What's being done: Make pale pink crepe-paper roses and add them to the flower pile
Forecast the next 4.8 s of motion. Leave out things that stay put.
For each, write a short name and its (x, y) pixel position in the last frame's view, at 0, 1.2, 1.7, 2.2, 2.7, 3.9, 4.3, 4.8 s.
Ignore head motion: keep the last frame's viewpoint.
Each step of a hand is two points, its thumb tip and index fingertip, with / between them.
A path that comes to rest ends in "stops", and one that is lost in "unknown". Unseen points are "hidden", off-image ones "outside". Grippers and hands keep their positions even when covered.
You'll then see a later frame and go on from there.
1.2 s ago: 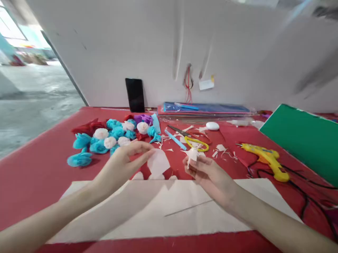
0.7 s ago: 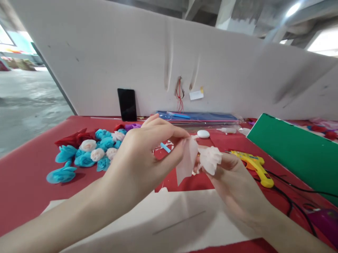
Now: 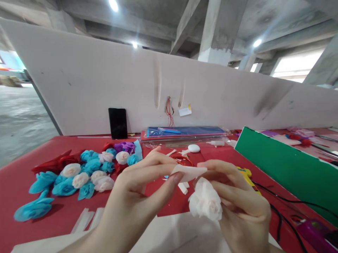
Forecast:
pale pink crepe-paper rose: (205, 200) (201, 164) (198, 175) (197, 183) (200, 188) (198, 173) (191, 169) (195, 169)
pale pink crepe-paper petal: (189, 172) (176, 160) (188, 165) (187, 172) (189, 173) (186, 168) (182, 163) (183, 166)
left hand: (179, 172)/(196, 185) (177, 164)/(185, 165) (178, 179)/(196, 184) (180, 186)/(208, 193) (185, 194)/(196, 216) (191, 188)/(209, 183) (187, 177)/(197, 181) (188, 177)/(195, 177)
right hand: (200, 192)/(198, 189) (195, 168)/(195, 170) (190, 179)/(191, 176) (190, 183)/(196, 183) (190, 190)/(201, 196) (190, 191)/(201, 184) (186, 183)/(191, 178) (187, 181)/(192, 178)

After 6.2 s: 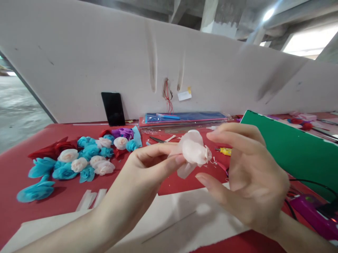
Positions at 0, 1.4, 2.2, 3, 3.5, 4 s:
pale pink crepe-paper rose: (197, 153) (208, 161) (202, 155) (210, 172) (218, 185) (221, 198)
pale pink crepe-paper petal: (187, 147) (189, 167) (186, 165) (188, 179) (193, 193) (194, 204)
left hand: (190, 153)/(192, 163) (192, 172)/(201, 166) (187, 162)/(197, 162) (199, 162)/(199, 161) (202, 172)/(194, 171) (208, 184)/(200, 186)
right hand: (195, 169)/(207, 141) (204, 165)/(202, 157) (217, 157)/(211, 139) (205, 169)/(202, 157) (203, 182)/(204, 182) (205, 195)/(203, 189)

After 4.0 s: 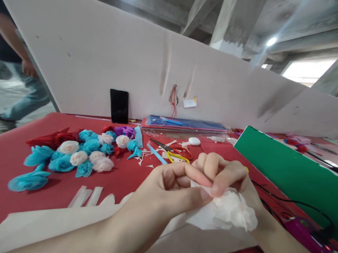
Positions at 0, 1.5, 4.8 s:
pale pink crepe-paper rose: (233, 209) (250, 192) (189, 195)
pale pink crepe-paper petal: (205, 213) (221, 202) hidden
left hand: (219, 194)/(211, 195) (209, 205)/(221, 187) (187, 173)/(201, 186)
right hand: (215, 205)/(217, 199) (232, 193)/(215, 195) (190, 199)/(190, 197)

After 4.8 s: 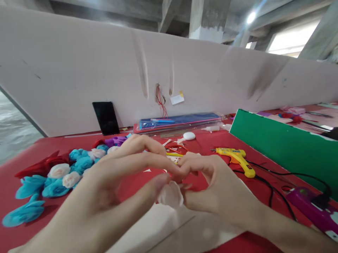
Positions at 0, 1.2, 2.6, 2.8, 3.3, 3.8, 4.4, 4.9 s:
pale pink crepe-paper rose: (171, 195) (174, 229) (185, 224) (185, 223) (186, 224) (185, 231) (191, 236) (195, 243)
left hand: (165, 175)/(180, 184) (181, 202)/(175, 215) (178, 249)/(193, 207) (180, 237)/(193, 211) (183, 232)/(189, 211) (186, 215)/(194, 204) (180, 206)/(189, 205) (176, 218)/(199, 211)
right hand: (178, 197)/(175, 196) (188, 232)/(177, 220) (192, 234)/(181, 217) (192, 231)/(182, 216) (191, 230)/(180, 223) (192, 243)/(183, 222) (195, 245)/(185, 219) (196, 251)/(190, 227)

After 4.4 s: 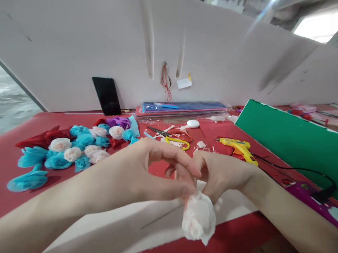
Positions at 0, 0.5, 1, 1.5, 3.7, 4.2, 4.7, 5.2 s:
pale pink crepe-paper rose: (199, 218) (202, 225) (194, 233) (188, 229) (229, 176) (216, 160) (207, 152) (206, 152)
pale pink crepe-paper petal: hidden hidden hidden hidden (204, 194) (200, 179) (201, 165) (197, 162)
left hand: (188, 189)/(198, 188) (182, 200)/(209, 195) (190, 201)/(195, 220) unknown
right hand: (202, 226)/(191, 201) (202, 232)/(196, 209) (201, 245)/(187, 215) (196, 239)/(183, 211) unknown

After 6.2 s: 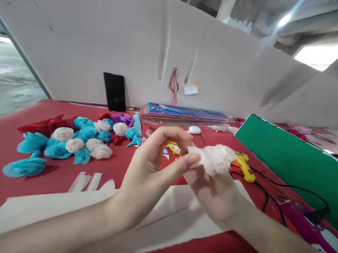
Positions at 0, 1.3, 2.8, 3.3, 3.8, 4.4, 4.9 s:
pale pink crepe-paper rose: (217, 160) (198, 157) (194, 150) (192, 147) (198, 139) (190, 149) (187, 146)
left hand: (198, 153)/(194, 144) (199, 160)/(190, 156) (197, 149)/(197, 139) (192, 145)/(194, 141) (197, 149)/(194, 136) (192, 155)/(194, 128) (189, 149)/(191, 126)
right hand: (209, 163)/(209, 160) (191, 162)/(199, 151) (197, 152)/(203, 143) (195, 155)/(199, 155) (197, 147)/(199, 146) (191, 154)/(196, 161) (191, 164)/(187, 158)

